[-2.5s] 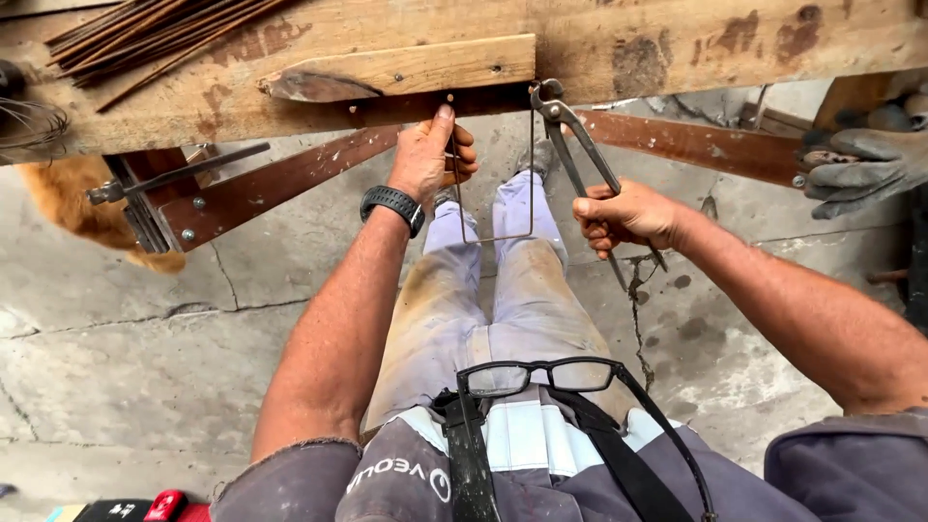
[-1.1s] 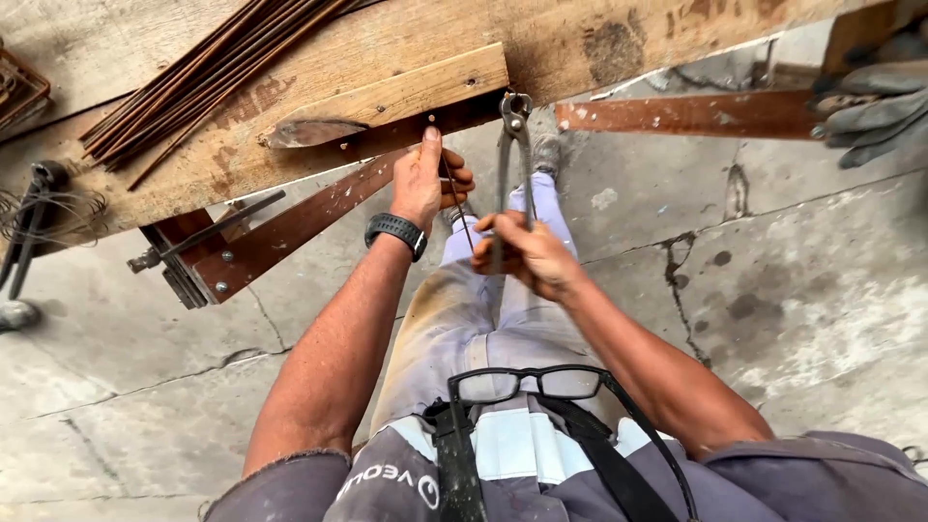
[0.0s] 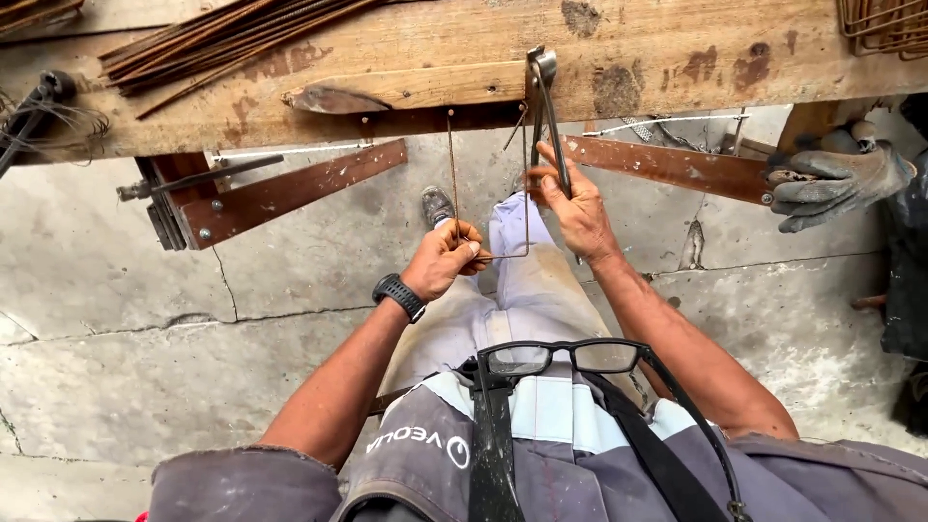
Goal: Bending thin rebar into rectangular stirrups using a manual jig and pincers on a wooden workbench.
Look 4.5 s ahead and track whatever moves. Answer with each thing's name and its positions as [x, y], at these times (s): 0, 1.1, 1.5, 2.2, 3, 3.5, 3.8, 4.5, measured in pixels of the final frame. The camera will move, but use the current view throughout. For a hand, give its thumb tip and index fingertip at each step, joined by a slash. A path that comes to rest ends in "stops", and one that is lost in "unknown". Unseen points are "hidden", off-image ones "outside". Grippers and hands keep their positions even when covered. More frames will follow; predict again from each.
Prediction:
long steel pincers: [550, 138] [610, 50] [596, 59] stops
rectangular rebar stirrup: [489, 181] [492, 177] [484, 143] [466, 21] [467, 22] [429, 20] [427, 24] [372, 75]
left hand: [478, 246]/[479, 240] [478, 241]/[479, 236] [467, 226]/[466, 219] [405, 105]/[444, 115] [291, 83]/[396, 103] [308, 79]/[348, 115] [298, 85]/[348, 132] [265, 126]/[317, 160]
right hand: [547, 179]/[541, 147] [531, 161]/[515, 170] [528, 141]/[516, 139] [573, 13]/[512, 46] outside [565, 9]/[504, 85] outside/[516, 92] [502, 10]/outside

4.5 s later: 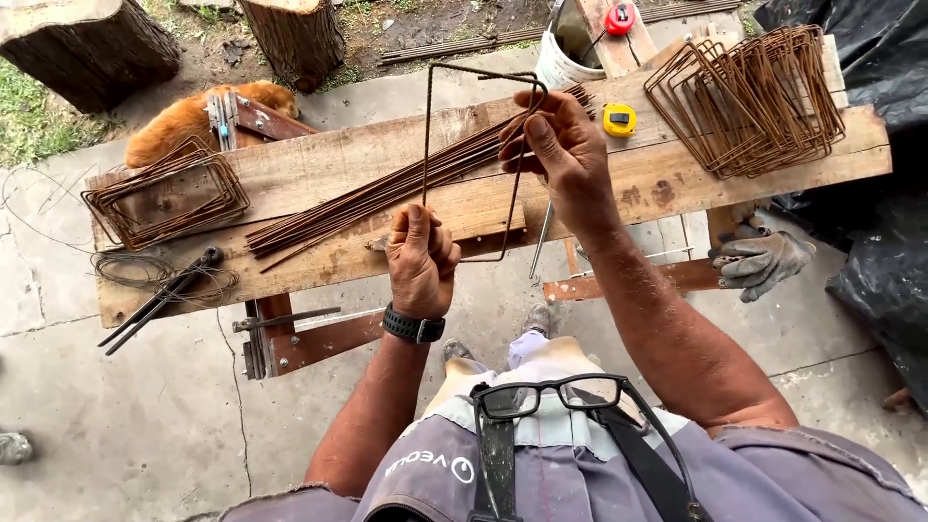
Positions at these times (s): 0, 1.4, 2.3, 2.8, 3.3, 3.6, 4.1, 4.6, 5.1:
long steel pincers: [551, 218] [551, 218] [551, 218] [551, 218] [551, 218] [572, 202] [559, 212] [637, 217] [615, 273]
rectangular rebar stirrup: [476, 162] [574, 287] [771, 90] [727, 94] hidden hidden hidden hidden hidden
thin rebar rod: hidden hidden hidden hidden [412, 168] [395, 153] [350, 245] [365, 261] [367, 265]
left hand: [412, 204]/[433, 222] [485, 268]/[499, 272] [507, 271]/[512, 278] [462, 203]/[464, 212] [400, 170]/[400, 170] [390, 150]/[399, 152] [364, 229]/[355, 240] [369, 263]/[355, 264] [364, 270]/[351, 264]
right hand: [534, 117]/[524, 102] [578, 274]/[571, 265] [754, 125]/[770, 123] [732, 147]/[751, 137] [614, 230]/[623, 220] [604, 237]/[607, 244] [546, 236]/[527, 248] [602, 255]/[597, 255] [617, 286]/[604, 288]

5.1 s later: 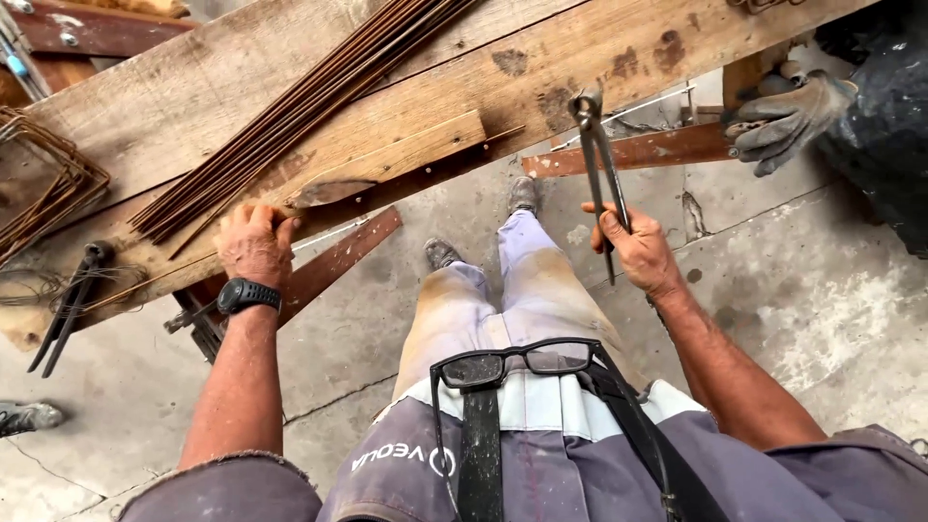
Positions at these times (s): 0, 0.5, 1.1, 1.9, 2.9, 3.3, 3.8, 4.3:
long steel pincers: [602, 177] [603, 178] [593, 150] [545, 187] [498, 222] [597, 214] [591, 231] [545, 183]
thin rebar rod: [297, 215] [300, 216] [294, 225] [292, 219] [274, 222] [265, 228] [275, 229] [359, 143]
left hand: [296, 221]/[277, 219] [295, 223]/[277, 222] [291, 221]/[277, 223] [295, 213]/[281, 219] [291, 220]/[272, 223] [283, 218]/[265, 225] [291, 228]/[266, 236] [414, 198]/[424, 191]
right hand: [606, 210]/[589, 211] [620, 218]/[600, 202] [608, 158]/[589, 173] [565, 243]/[575, 238] [483, 262]/[470, 264] [580, 254]/[555, 257] [583, 271]/[570, 279] [542, 233]/[537, 230]

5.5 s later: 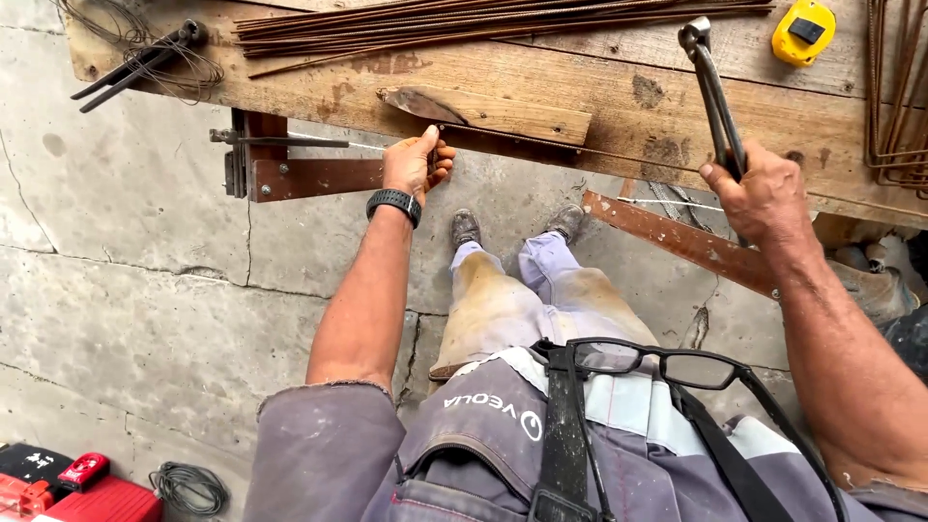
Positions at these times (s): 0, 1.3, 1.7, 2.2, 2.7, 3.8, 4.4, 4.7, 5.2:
long steel pincers: [718, 113] [679, 210] [663, 201] [628, 218] [546, 221] [593, 261] [602, 267] [557, 254] [542, 227]
thin rebar rod: [652, 162] [657, 162] [647, 161] [622, 185] [581, 194] [573, 191] [573, 191] [571, 191] [571, 201]
left hand: [436, 126]/[442, 143] [445, 129]/[448, 152] [441, 130]/[446, 154] [441, 131]/[449, 153] stops
right hand: [705, 167]/[725, 169] [693, 227]/[669, 223] [684, 216]/[660, 225] [631, 279]/[646, 272] [492, 255]/[500, 254] [560, 281]/[558, 281] [578, 276]/[569, 276] [551, 270]/[543, 257] [533, 245]/[503, 239]

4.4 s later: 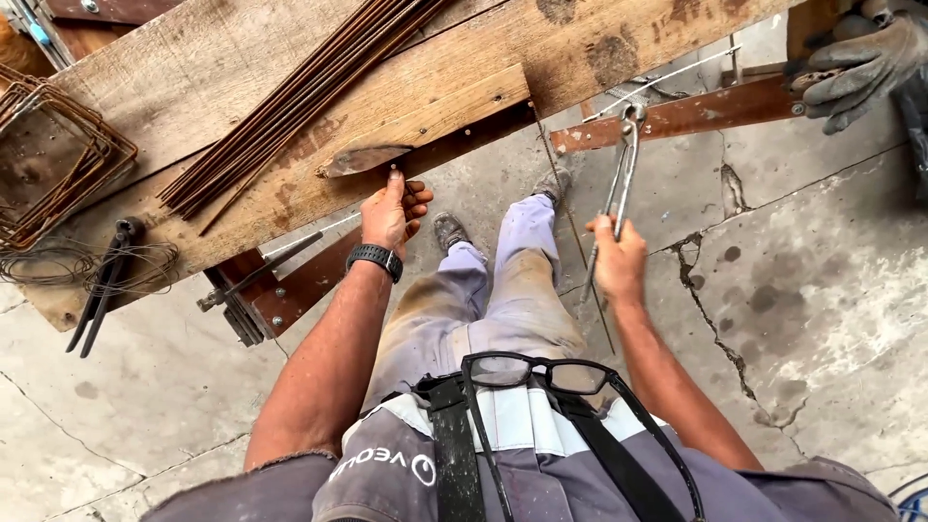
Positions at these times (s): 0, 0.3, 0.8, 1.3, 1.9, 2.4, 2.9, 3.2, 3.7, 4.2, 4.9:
long steel pincers: [616, 196] [569, 212] [538, 196] [525, 195] [523, 195] [585, 205] [611, 187] [606, 109] [562, 49] [579, 40] [654, 121]
thin rebar rod: [545, 145] [544, 147] [550, 155] [546, 161] [541, 159] [545, 146] [544, 129] [472, 110] [527, 109] [538, 103] [538, 101]
left hand: [394, 170]/[420, 185] [393, 170]/[419, 186] [392, 169]/[419, 185] [394, 169]/[420, 185] [394, 170]/[419, 187] [395, 167]/[422, 185] [394, 177]/[408, 186] [414, 229]/[417, 222] [470, 190]/[488, 210] [483, 182]/[497, 201] [461, 138]/[495, 150]
right hand: [600, 218]/[591, 224] [573, 230]/[557, 222] [541, 217]/[511, 230] [507, 215]/[494, 241] [506, 215]/[490, 237] [567, 235]/[567, 234] [578, 222]/[579, 226] [602, 183]/[609, 178] [588, 83]/[599, 88] [587, 74]/[606, 76] [683, 128]/[656, 136]

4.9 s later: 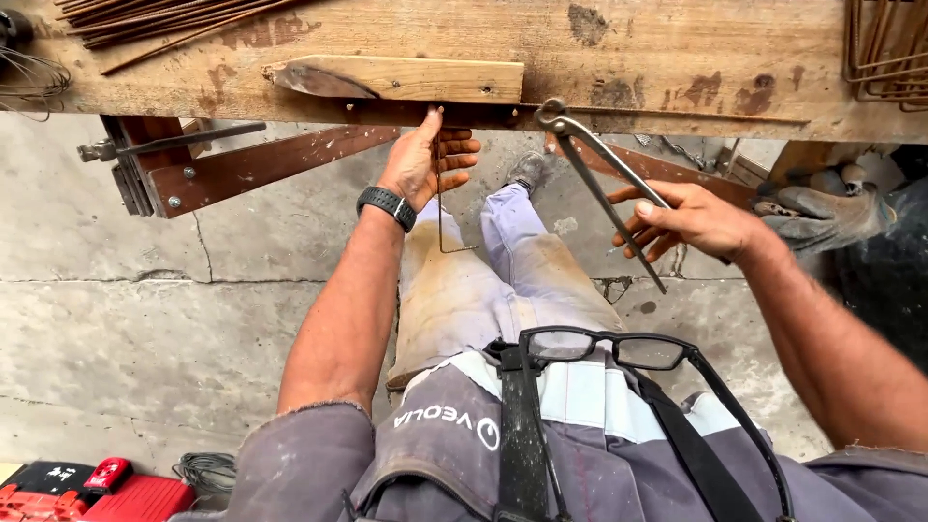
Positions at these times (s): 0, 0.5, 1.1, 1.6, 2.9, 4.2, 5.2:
long steel pincers: [621, 186] [617, 166] [572, 180] [491, 197] [466, 175] [540, 211] [594, 186]
thin rebar rod: [529, 106] [522, 105] [513, 112] [511, 114] [512, 119] [508, 135] [495, 109]
left hand: [436, 106]/[468, 134] [437, 106]/[466, 135] [439, 105]/[464, 135] [437, 100]/[468, 136] [441, 102]/[460, 147] [452, 151]/[455, 188] [423, 141]/[430, 137]
right hand: [639, 208]/[617, 199] [646, 175]/[617, 188] [578, 259]/[588, 249] [440, 251]/[446, 241] [395, 212]/[405, 208] [505, 244]/[507, 243] [550, 245]/[555, 221]

